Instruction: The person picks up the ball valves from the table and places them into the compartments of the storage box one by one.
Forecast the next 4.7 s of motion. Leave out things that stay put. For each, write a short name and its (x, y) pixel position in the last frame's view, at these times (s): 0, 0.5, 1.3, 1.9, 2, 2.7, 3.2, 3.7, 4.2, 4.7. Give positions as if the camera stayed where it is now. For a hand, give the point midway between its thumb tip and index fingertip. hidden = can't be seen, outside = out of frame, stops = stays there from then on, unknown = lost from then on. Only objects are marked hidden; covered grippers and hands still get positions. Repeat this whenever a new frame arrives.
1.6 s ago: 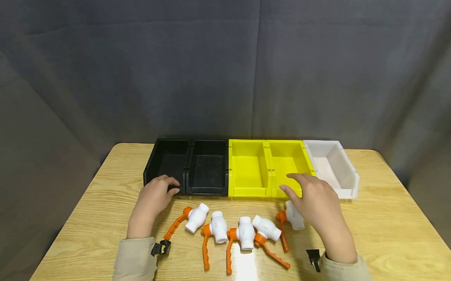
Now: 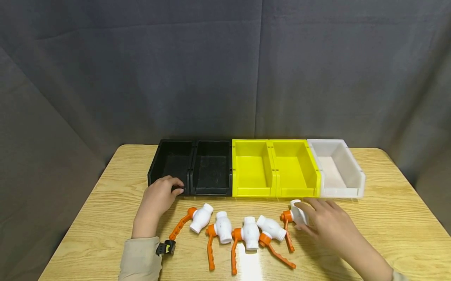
white ball valve with orange handle: (295, 216) (295, 216) (295, 216) (296, 218) (297, 218) (313, 208) (330, 200) (338, 183) (341, 173) (342, 168)
right hand: (292, 210) (290, 214) (287, 217) (289, 219) (290, 218) (307, 209) (322, 200) (325, 188) (332, 177) (333, 172)

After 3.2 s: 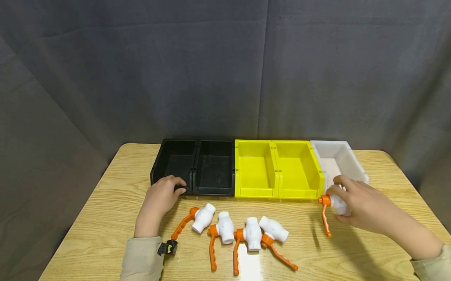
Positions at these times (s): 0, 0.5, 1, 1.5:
white ball valve with orange handle: (334, 201) (342, 185) (345, 174) (346, 170)
right hand: (325, 202) (329, 189) (335, 179) (336, 173)

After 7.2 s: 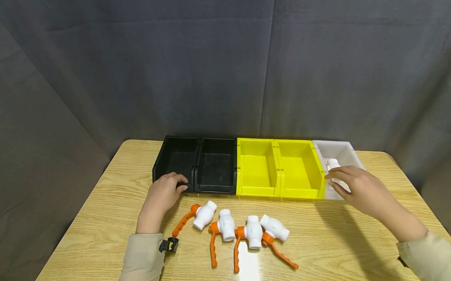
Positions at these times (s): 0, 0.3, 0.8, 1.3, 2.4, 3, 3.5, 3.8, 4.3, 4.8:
right hand: (320, 177) (315, 185) (300, 193) (286, 206) (269, 222) (266, 226) stops

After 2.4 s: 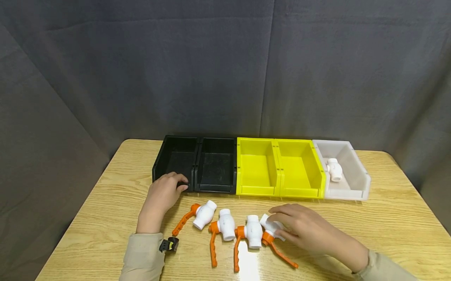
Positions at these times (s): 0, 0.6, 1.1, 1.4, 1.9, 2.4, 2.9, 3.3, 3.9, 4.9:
white ball valve with orange handle: (272, 232) (272, 232) (272, 232) (271, 232) (271, 232) (273, 232) (276, 229) (281, 223) (295, 213) (306, 191)
right hand: (269, 222) (265, 225) (266, 223) (265, 224) (265, 224) (267, 225) (270, 222) (275, 218) (289, 207) (299, 188)

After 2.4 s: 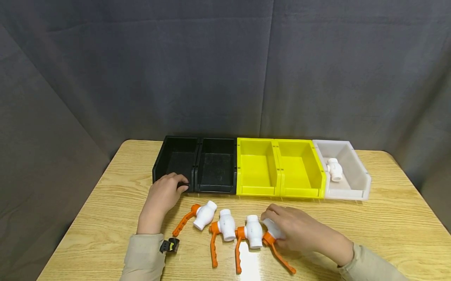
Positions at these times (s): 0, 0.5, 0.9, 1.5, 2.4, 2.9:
white ball valve with orange handle: (273, 233) (276, 229) (281, 224) (296, 213) (306, 191) (305, 179)
right hand: (267, 225) (271, 222) (276, 218) (289, 207) (299, 188) (299, 176)

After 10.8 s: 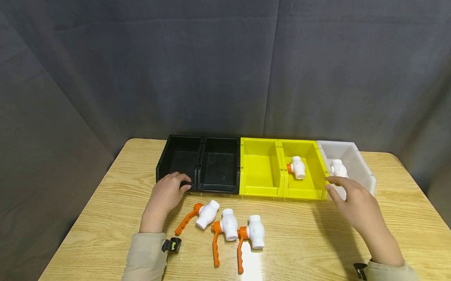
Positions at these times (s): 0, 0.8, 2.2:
right hand: (321, 181) (337, 180) (333, 190)

